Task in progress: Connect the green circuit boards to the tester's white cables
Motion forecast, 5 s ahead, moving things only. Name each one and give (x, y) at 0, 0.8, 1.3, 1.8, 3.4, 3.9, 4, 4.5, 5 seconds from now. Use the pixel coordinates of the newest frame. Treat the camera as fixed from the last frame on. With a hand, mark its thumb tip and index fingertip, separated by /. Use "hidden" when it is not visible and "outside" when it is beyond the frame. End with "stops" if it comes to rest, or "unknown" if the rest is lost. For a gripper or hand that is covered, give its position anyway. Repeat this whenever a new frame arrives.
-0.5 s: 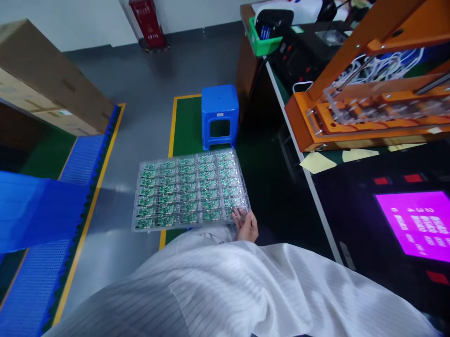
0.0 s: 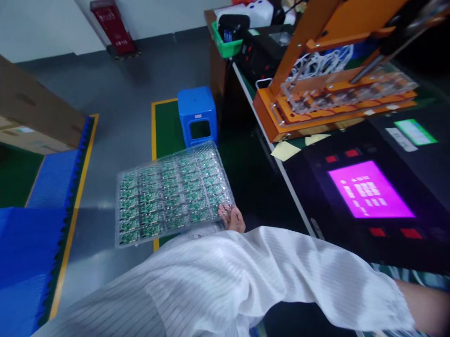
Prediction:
clear plastic tray of green circuit boards: (174, 195) (266, 219) stops
right hand: (232, 208)/(229, 203) (273, 259)/(295, 273) (278, 254)/(299, 276) (287, 263)/(306, 288) (297, 303)/outside (297, 298)/(310, 332) (296, 294)/(307, 323) (274, 249)/(297, 267) (283, 255)/(302, 272)

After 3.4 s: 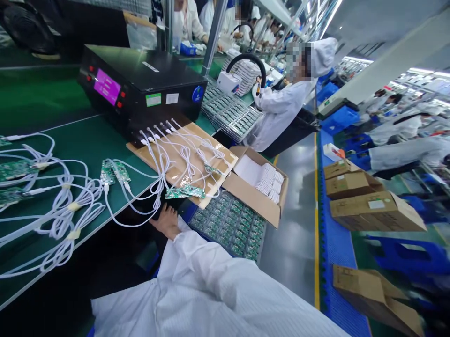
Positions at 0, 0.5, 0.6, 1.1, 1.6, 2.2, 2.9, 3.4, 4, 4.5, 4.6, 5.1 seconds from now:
right hand: (148, 220)/(167, 203) (144, 223)/(160, 205) (141, 226)/(157, 208) (112, 261)/(119, 232) (113, 250)/(122, 225) (116, 244)/(128, 221) (115, 246)/(128, 222) (118, 242)/(132, 219) stops

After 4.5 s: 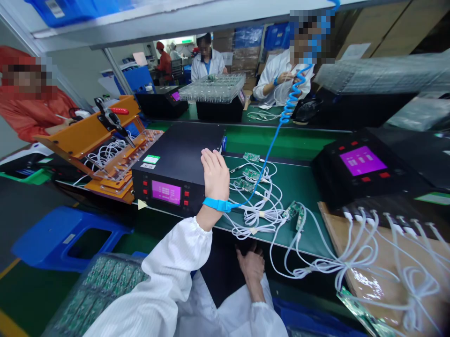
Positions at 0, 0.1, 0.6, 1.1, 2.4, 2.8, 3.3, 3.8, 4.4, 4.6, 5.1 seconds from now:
right hand: (240, 246)/(256, 244) (240, 246)/(256, 244) (239, 246)/(257, 244) (239, 246)/(257, 244) (240, 247)/(258, 244) (241, 247)/(258, 245) (241, 247)/(259, 243) (242, 247)/(251, 241) (242, 241)/(242, 240) unknown

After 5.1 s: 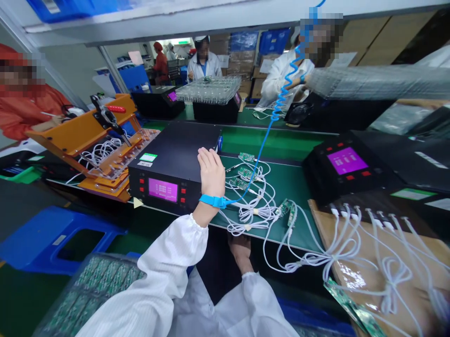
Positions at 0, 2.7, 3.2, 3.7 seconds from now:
right hand: (232, 233)/(235, 233) (227, 229)/(228, 229) (227, 230)/(228, 226) (229, 229)/(229, 224)

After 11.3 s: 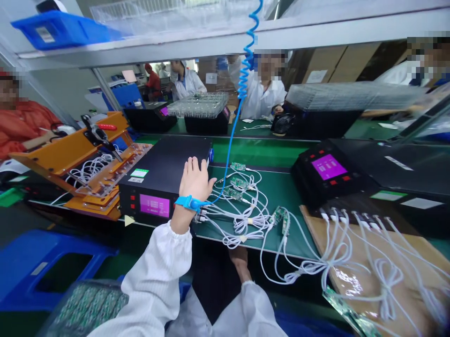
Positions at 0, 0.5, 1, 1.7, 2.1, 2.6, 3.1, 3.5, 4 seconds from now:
small green circuit board: (233, 194) (233, 194) (233, 194) (233, 194) (231, 192) (237, 212) (236, 213) (246, 204) (224, 192)
small green circuit board: (238, 183) (238, 183) (238, 183) (238, 183) (238, 183) (238, 183) (238, 183) (264, 185) (226, 184)
left hand: (213, 178)/(202, 161) (214, 178)/(203, 160) (214, 179)/(203, 160) (214, 175)/(210, 163) (245, 215)/(242, 211) (238, 194)/(238, 205) (248, 199)/(239, 219) (259, 203)/(256, 221) (233, 192)/(234, 184)

